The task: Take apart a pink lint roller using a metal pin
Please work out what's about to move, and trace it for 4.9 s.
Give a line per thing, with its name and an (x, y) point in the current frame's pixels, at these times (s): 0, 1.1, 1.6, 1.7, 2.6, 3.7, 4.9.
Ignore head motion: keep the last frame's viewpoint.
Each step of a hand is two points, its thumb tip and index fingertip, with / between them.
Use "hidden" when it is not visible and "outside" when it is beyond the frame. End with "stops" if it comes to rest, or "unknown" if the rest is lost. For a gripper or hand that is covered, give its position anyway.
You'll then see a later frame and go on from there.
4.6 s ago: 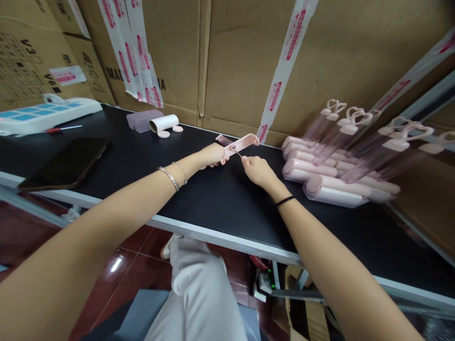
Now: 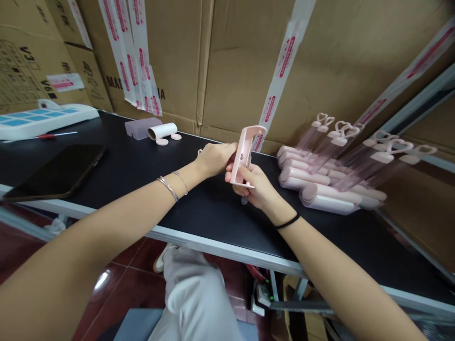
pink lint roller frame: (243, 155) (229, 161) (240, 168) (241, 170) (240, 156) stops
translucent purple handle with heart loop: (214, 156) (214, 147) (226, 157) (228, 158) (227, 152) (221, 154) (218, 154)
thin metal pin tool: (246, 188) (243, 165) (247, 174) (247, 174) (248, 168) (243, 168) (242, 169)
left hand: (235, 159)/(233, 157) (227, 165)/(227, 160) (234, 171)/(224, 175) (228, 175)/(224, 178) (239, 166)/(236, 171) (230, 170)/(228, 173) (231, 172)/(230, 173)
right hand: (236, 162)/(229, 169) (246, 168)/(245, 180) (255, 183)/(248, 182) (254, 180)/(246, 178) (255, 172)/(253, 177) (247, 175)/(248, 176) (246, 174)/(246, 178)

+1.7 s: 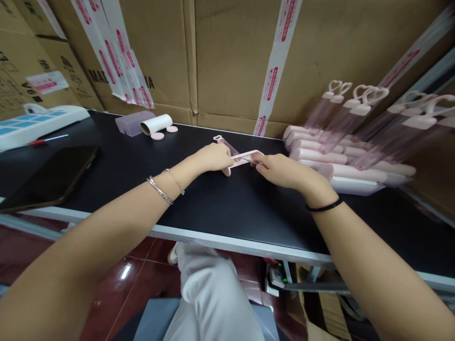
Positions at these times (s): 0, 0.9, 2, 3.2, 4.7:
pink lint roller frame: (242, 158) (241, 142) stops
translucent purple handle with heart loop: (227, 146) (225, 139) (219, 143) (216, 143) (220, 142)
thin metal pin tool: (250, 162) (250, 154) (245, 156) (244, 156) (247, 152)
left hand: (229, 164)/(225, 169) (240, 153)/(237, 159) (231, 159)/(229, 163) (232, 161)/(231, 162) (231, 159)/(234, 162)
right hand: (258, 167)/(250, 166) (259, 158)/(257, 165) (250, 162)/(251, 163) (248, 162)/(250, 166) (254, 157)/(256, 161)

